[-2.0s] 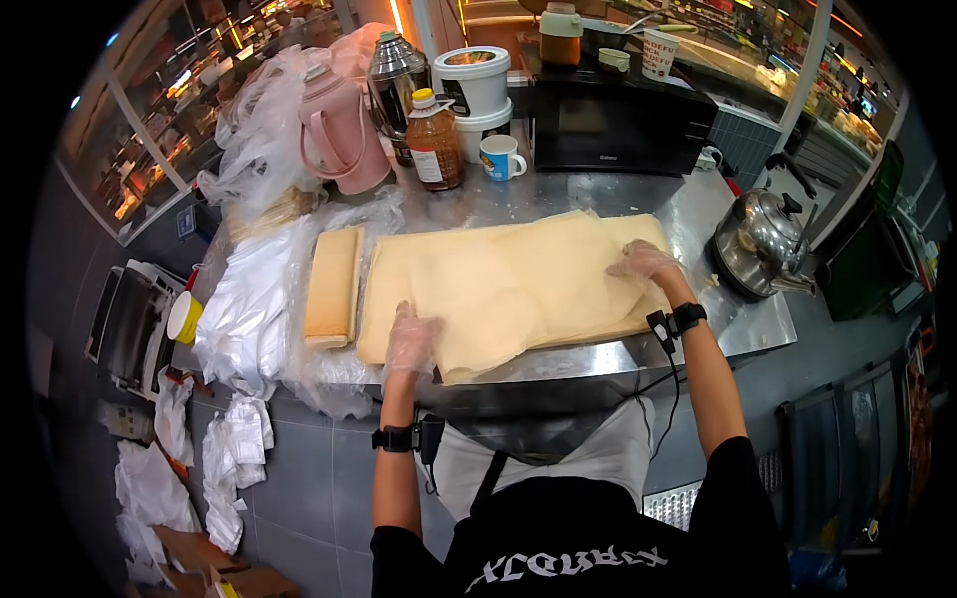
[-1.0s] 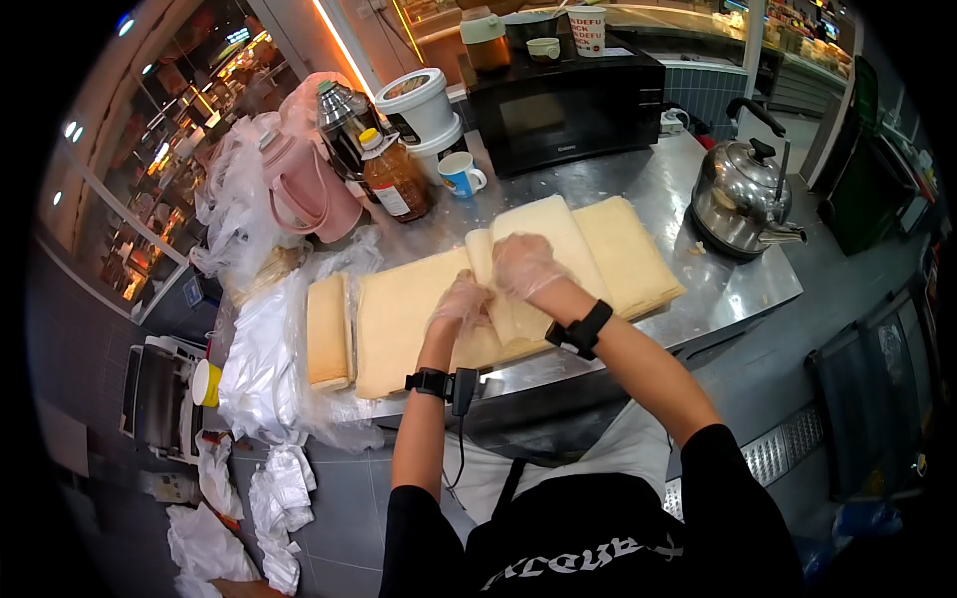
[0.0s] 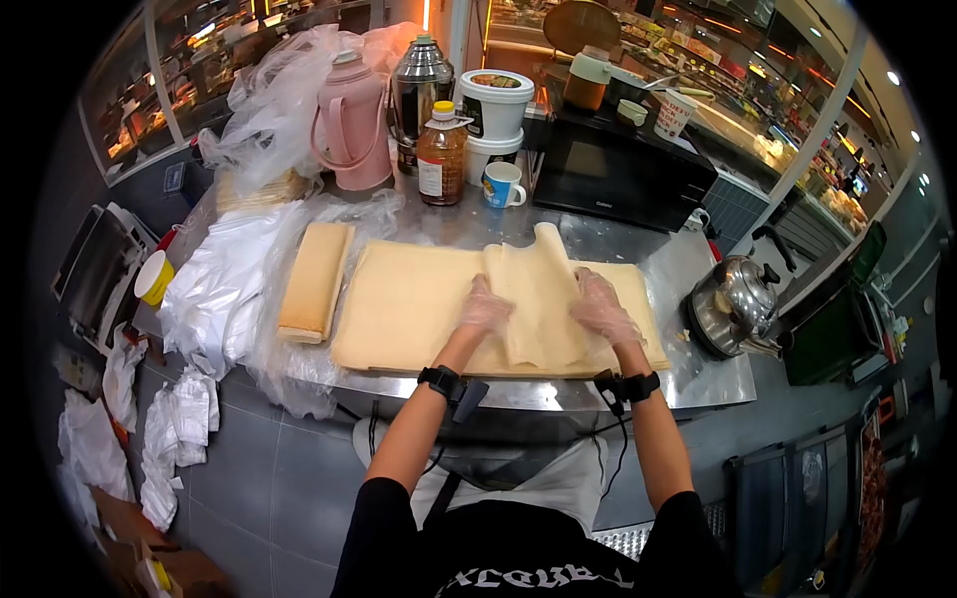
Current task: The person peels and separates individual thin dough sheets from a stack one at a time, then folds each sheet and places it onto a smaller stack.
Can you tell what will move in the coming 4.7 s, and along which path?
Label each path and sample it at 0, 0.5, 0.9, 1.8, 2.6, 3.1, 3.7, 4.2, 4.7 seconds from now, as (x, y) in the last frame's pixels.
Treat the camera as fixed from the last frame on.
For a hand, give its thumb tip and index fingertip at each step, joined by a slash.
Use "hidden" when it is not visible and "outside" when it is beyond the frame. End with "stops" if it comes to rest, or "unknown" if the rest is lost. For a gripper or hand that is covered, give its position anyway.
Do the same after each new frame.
thin pale yellow dough sheet: (535, 299) (511, 292) (558, 307) (605, 337) (538, 326) (624, 383) (490, 385) (480, 350) (507, 344)
left hand: (511, 302)/(487, 282) (515, 290)/(523, 293) (548, 310)/(545, 281) (550, 405)/(546, 380) (470, 255)/(481, 262) (537, 378)/(536, 363) (495, 372)/(484, 348) (428, 332)/(420, 336) (341, 319)/(311, 304)
right hand: (572, 302)/(576, 279) (500, 328)/(502, 307) (576, 327)/(572, 314) (634, 278)/(607, 281) (547, 360)/(548, 362) (632, 358)/(615, 381) (554, 380)/(542, 396) (531, 362)/(523, 369) (519, 372)/(539, 341)

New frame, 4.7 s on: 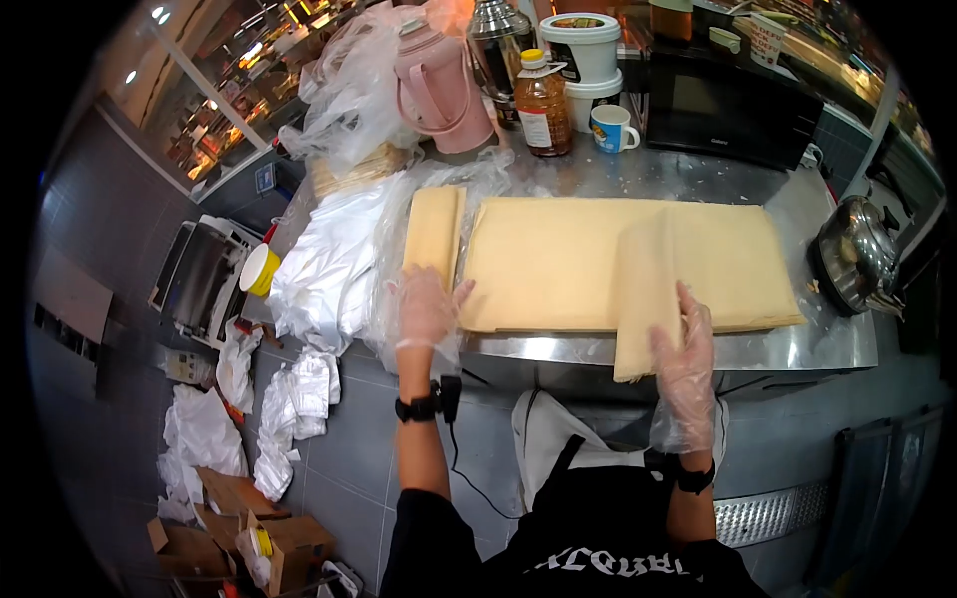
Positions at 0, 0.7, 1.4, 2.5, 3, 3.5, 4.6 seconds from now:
thin pale yellow dough sheet: (648, 296) (580, 336) (412, 186) (428, 248) stops
left hand: (461, 282)/(427, 270) (551, 353)/(551, 327) (394, 286)/(404, 273) (423, 279)/(398, 260) (442, 285)/(405, 262) (568, 324)/(558, 301) (759, 318)/(747, 311)
right hand: (657, 327)/(676, 292) (594, 316)/(592, 301) (418, 211)/(425, 187) (396, 246)/(415, 210) (405, 254)/(419, 220) (678, 252)/(690, 257) (812, 311)/(810, 308)

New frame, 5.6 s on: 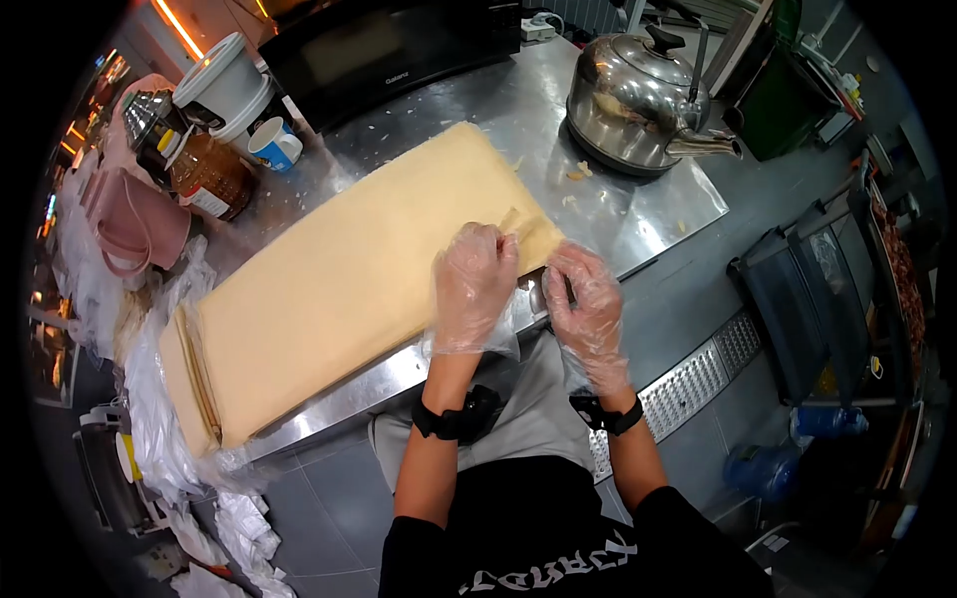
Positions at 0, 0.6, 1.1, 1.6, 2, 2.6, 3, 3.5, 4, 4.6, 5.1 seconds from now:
thin pale yellow dough sheet: (366, 277) (366, 277) (366, 277) (387, 282) (378, 283) (360, 289) (362, 285) (356, 278) stops
left hand: (512, 241)/(500, 247) (524, 279)/(532, 263) (523, 270)/(523, 261) (492, 231)/(480, 232) (485, 242)/(477, 230) (498, 241)/(476, 229) (494, 234)/(483, 221) (504, 234)/(492, 220) (507, 230)/(497, 221) (472, 236)/(476, 250) (478, 223)/(490, 237)
right hand: (555, 274)/(558, 261) (551, 231)/(552, 211) (546, 245)/(537, 214) (515, 259)/(503, 239) (527, 234)/(530, 220) (504, 239)/(531, 212) (527, 227)/(512, 224) (549, 235)/(525, 240) (557, 238)/(529, 236) (552, 244)/(533, 244) (516, 222)/(519, 215)

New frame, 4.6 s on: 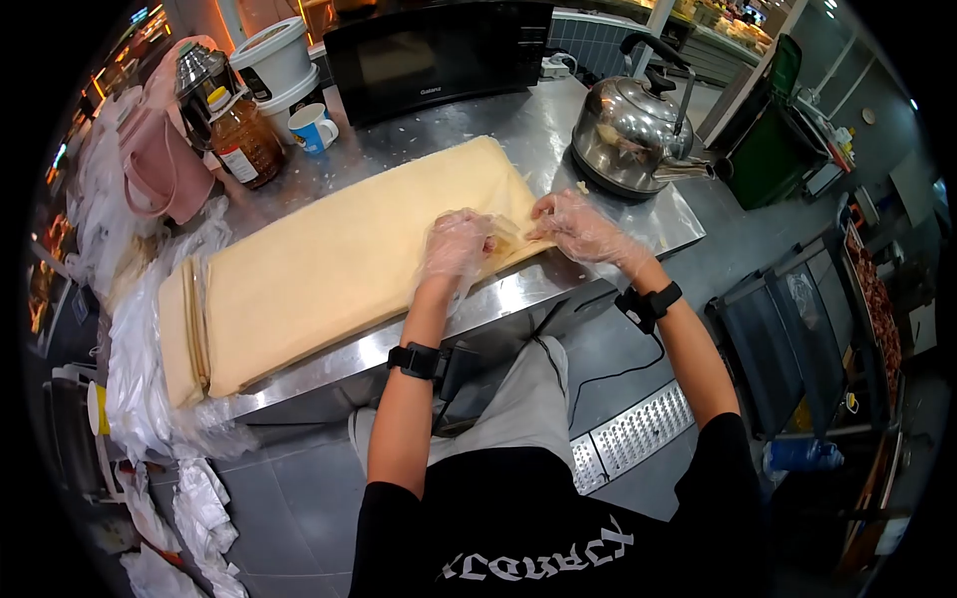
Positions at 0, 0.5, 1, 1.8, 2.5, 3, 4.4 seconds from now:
thin pale yellow dough sheet: (366, 262) (369, 259) (362, 264) (349, 266) (343, 248) (198, 354) (355, 244)
left hand: (488, 221)/(489, 235) (495, 211)/(502, 225) (493, 254)/(488, 248) (469, 233)/(474, 241) (337, 237)/(353, 251) (92, 434)/(95, 425) (483, 217)/(453, 223)
right hand: (553, 238)/(536, 238) (528, 211)/(529, 210) (521, 205)/(521, 217) (492, 210)/(507, 208) (347, 318)/(354, 316) (270, 335)/(286, 323) (550, 157)/(485, 180)

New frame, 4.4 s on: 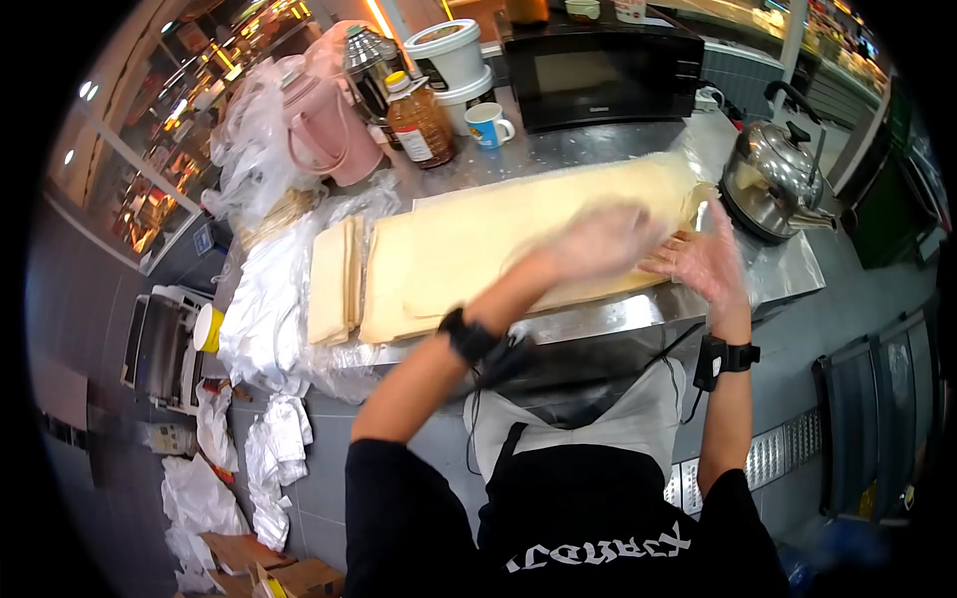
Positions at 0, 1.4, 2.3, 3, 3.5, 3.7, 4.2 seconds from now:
thin pale yellow dough sheet: (546, 236) (482, 267) (506, 309) (531, 303) (486, 300) (483, 297) (535, 294)
left hand: (664, 236)/(634, 236) (409, 304)/(423, 291) (430, 347)/(441, 330) (497, 355)/(506, 346) (551, 370)/(535, 350) (521, 370)/(527, 359) (508, 340)/(523, 326)
right hand: (714, 194)/(659, 204) (654, 292)/(650, 268) (669, 338)/(664, 317) (721, 308)/(706, 288) (496, 337)/(466, 283) (506, 343)/(495, 292) (731, 320)/(709, 298)

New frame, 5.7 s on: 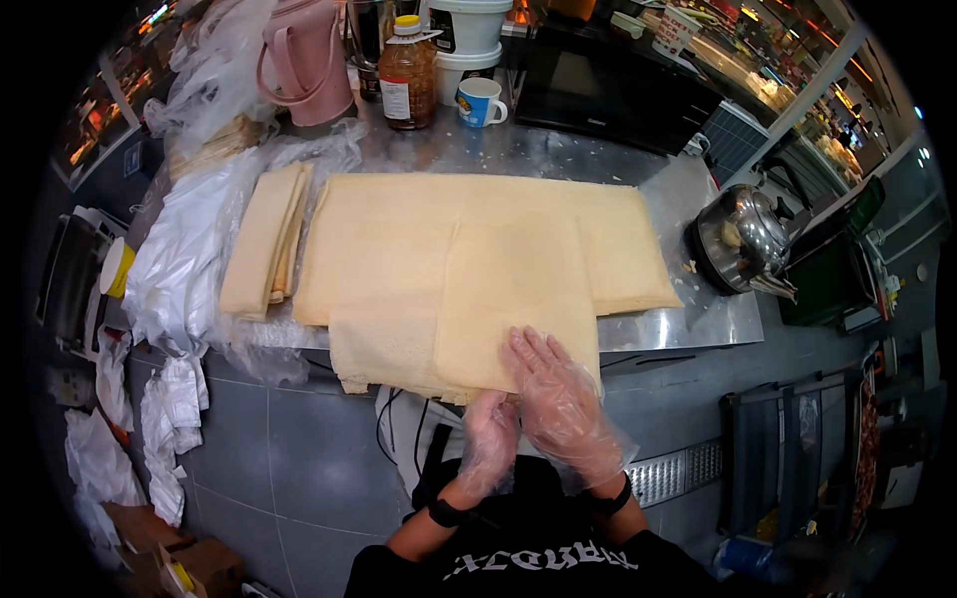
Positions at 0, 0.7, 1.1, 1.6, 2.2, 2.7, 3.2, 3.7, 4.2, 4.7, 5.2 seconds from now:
thin pale yellow dough sheet: (478, 306) (479, 306) (482, 305) (543, 283) (537, 298) (448, 319) (446, 352) (471, 346) (546, 283) (553, 295) (575, 264)
left hand: (495, 384)/(508, 365) (408, 377)/(439, 354) (427, 360)/(374, 353) (523, 381)/(538, 367) (482, 322)/(466, 315) (379, 377)/(393, 362) (329, 397)/(323, 378) (348, 374)/(329, 355) (555, 326)/(557, 298) (545, 376)/(552, 352) (532, 311)/(525, 279)
right hand: (523, 399)/(515, 346) (561, 389)/(530, 355) unknown

